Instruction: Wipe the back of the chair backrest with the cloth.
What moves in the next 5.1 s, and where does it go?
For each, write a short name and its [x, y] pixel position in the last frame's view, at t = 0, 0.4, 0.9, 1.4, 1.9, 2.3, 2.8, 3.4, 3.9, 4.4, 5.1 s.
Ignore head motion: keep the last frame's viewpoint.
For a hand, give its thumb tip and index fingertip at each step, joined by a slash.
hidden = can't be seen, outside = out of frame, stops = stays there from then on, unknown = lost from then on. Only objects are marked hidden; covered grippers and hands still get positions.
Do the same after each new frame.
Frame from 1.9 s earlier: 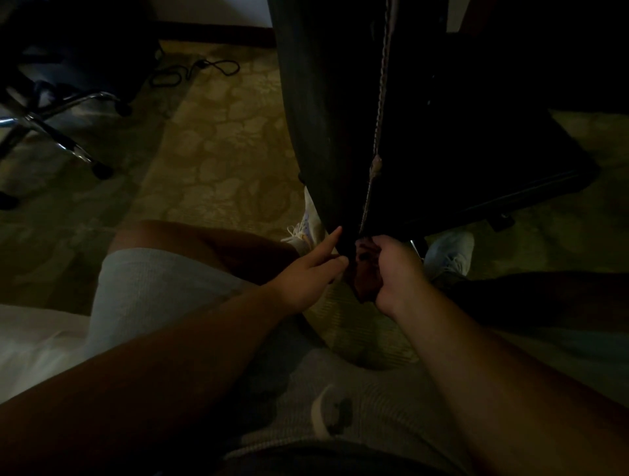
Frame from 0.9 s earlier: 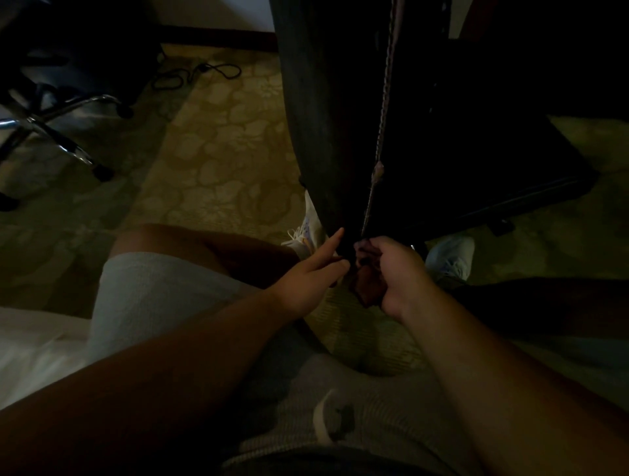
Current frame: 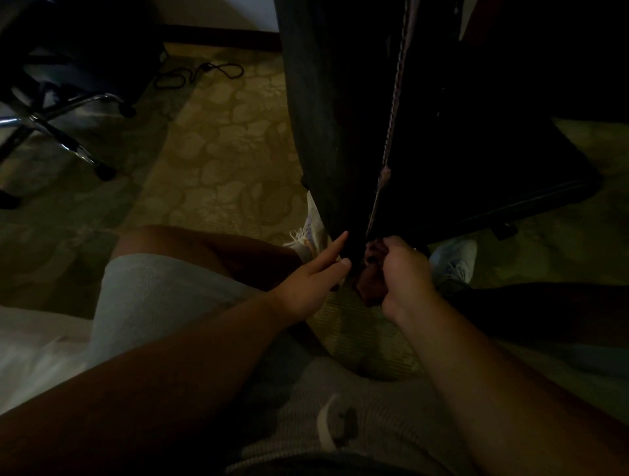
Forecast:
small purple cloth: [371, 275] [365, 278] [373, 275] [374, 272] [378, 267] [377, 269] [383, 265] [382, 261] [383, 263] [379, 264] [383, 259]
left hand: [343, 260]/[344, 232] [344, 271]/[346, 236] [344, 268]/[345, 234] [346, 266]/[344, 232] [345, 264]/[344, 231] [343, 267]/[344, 233] [345, 267]/[345, 232] [336, 238]/[339, 204] [333, 213]/[348, 196] [326, 203]/[347, 191] [327, 200]/[346, 185]
right hand: [379, 238]/[367, 242] [366, 240]/[351, 246] [373, 234]/[359, 241] [376, 231]/[361, 239] [386, 227]/[371, 234] [376, 227]/[357, 236] [388, 221]/[370, 227] [386, 214]/[367, 222] [380, 216]/[363, 226] [378, 219]/[361, 225] [386, 215]/[367, 221]

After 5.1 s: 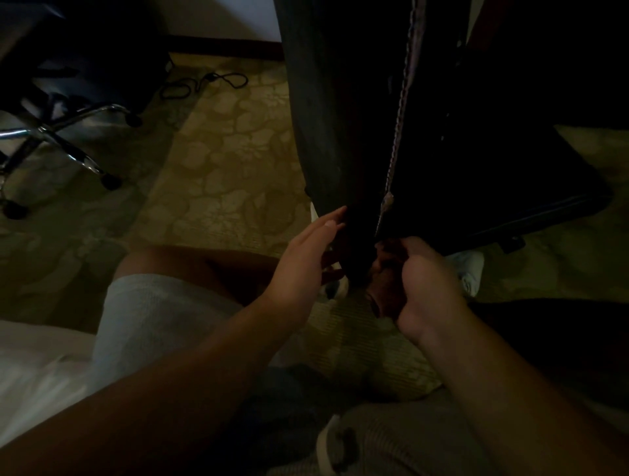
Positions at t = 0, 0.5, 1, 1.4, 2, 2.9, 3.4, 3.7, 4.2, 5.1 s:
small purple cloth: [386, 281] [394, 275] [391, 275] [379, 281] [388, 273] [379, 273] [384, 267] [385, 264] [391, 263] [412, 214]
left hand: [329, 221]/[348, 206] [330, 213]/[352, 198] [330, 213]/[349, 194] [336, 213]/[351, 199] [336, 221]/[352, 202] [335, 215]/[352, 195] [338, 213]/[355, 190] [337, 212]/[356, 190] [338, 210]/[355, 189] [335, 211]/[358, 180]
right hand: [389, 235]/[370, 242] [394, 231]/[382, 240] [393, 229]/[377, 233] [377, 233]/[362, 240] [388, 226]/[370, 235] [385, 224]/[363, 231] [389, 217]/[364, 226] [391, 212]/[368, 220] [403, 203]/[380, 214] [386, 206]/[398, 193]

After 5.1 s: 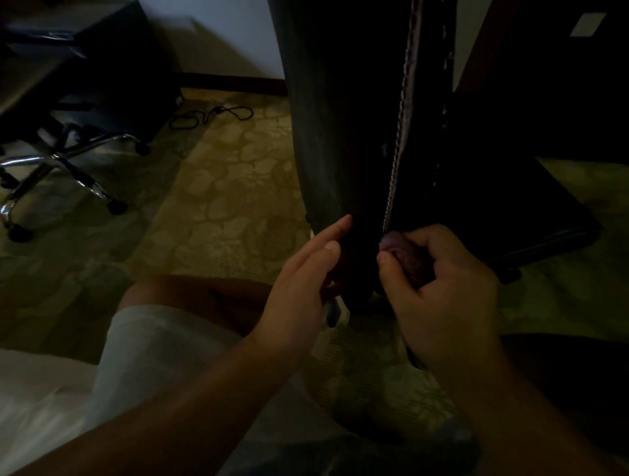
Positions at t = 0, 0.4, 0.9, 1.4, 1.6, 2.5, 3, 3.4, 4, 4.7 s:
small purple cloth: [406, 257] [440, 244] [408, 255] [393, 259] [412, 247] [390, 255] [390, 253] [438, 228] [399, 241] [415, 228]
left hand: [334, 252]/[356, 220] [333, 250]/[353, 222] [332, 252]/[353, 226] [333, 255]/[357, 227] [333, 255]/[355, 227] [332, 249]/[355, 221] [339, 252]/[359, 222] [339, 250]/[362, 221] [328, 226]/[353, 200] [328, 222]/[357, 193]
right hand: [382, 249]/[393, 237] [400, 233]/[419, 237] [381, 248]/[387, 238] [369, 252]/[375, 241] [380, 238]/[398, 236] [366, 243]/[379, 235] [366, 241]/[381, 236] [394, 220]/[417, 222] [370, 230]/[385, 228] [385, 219]/[405, 224]

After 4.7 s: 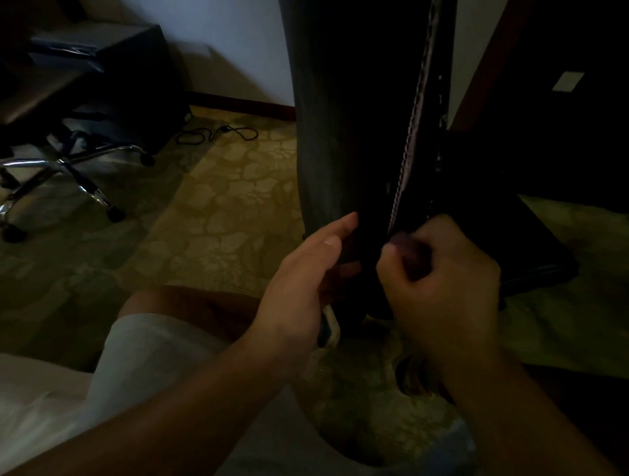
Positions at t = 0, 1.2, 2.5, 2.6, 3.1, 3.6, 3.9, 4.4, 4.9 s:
small purple cloth: [409, 254] [409, 262] [407, 255] [405, 254] [418, 247] [410, 248] [421, 241] [419, 239] [409, 243]
left hand: [332, 244]/[358, 220] [327, 240]/[356, 217] [341, 235]/[357, 218] [337, 235]/[356, 219] [325, 240]/[355, 220] [333, 233]/[357, 219] [326, 226]/[358, 216] [315, 212]/[357, 199] [326, 209]/[363, 197]
right hand: [382, 245]/[400, 251] [417, 249]/[407, 241] [379, 237]/[387, 244] [381, 237]/[388, 241] [390, 228]/[401, 231] [380, 231]/[390, 236] [387, 224]/[402, 230] [389, 221]/[401, 224] [382, 225]/[390, 230]

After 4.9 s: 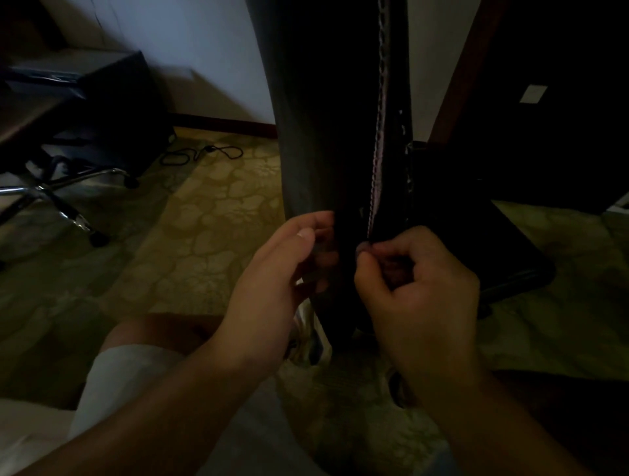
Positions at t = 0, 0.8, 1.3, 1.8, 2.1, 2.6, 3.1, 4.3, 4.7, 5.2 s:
small purple cloth: [388, 265] [405, 255] [384, 263] [389, 257] [401, 246] [391, 255] [401, 243] [386, 246] [414, 227] [412, 227]
left hand: [307, 236]/[343, 222] [312, 233]/[346, 217] [313, 242]/[344, 225] [307, 236]/[343, 218] [309, 227]/[347, 213] [310, 231]/[344, 213] [308, 230]/[342, 210] [303, 219]/[334, 196] [307, 216]/[340, 196] [313, 216]/[342, 194]
right hand: [362, 249]/[370, 253] [372, 238]/[383, 239] [359, 244]/[367, 246] [362, 238]/[373, 239] [370, 229]/[381, 230] [360, 237]/[372, 239] [368, 226]/[382, 227] [360, 223]/[371, 224] [375, 210]/[394, 208] [373, 211]/[392, 212]

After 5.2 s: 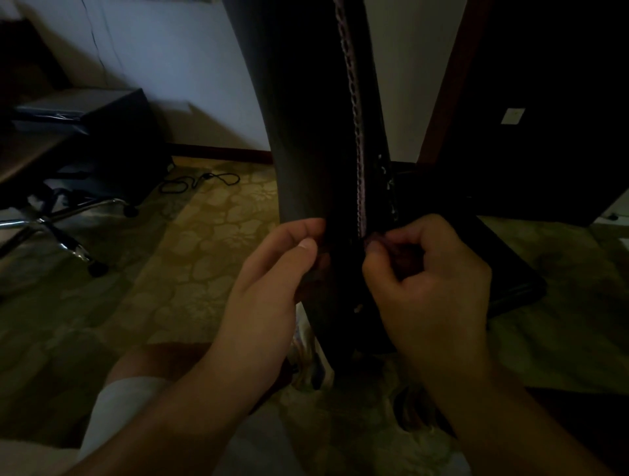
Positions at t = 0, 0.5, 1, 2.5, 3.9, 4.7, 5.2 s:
small purple cloth: [398, 255] [393, 254] [379, 261] [397, 241] [391, 235] [385, 235] [374, 237]
left hand: [309, 249]/[334, 228] [316, 241]/[334, 221] [302, 240]/[323, 214] [315, 234]/[328, 209] [317, 243]/[331, 210] [320, 206]/[319, 161] [316, 207]/[318, 160]
right hand: [362, 242]/[379, 243] [364, 235]/[378, 239] [346, 246]/[361, 244] [361, 225]/[375, 227] [353, 221]/[371, 219] [349, 218]/[361, 218] [341, 218]/[355, 214]

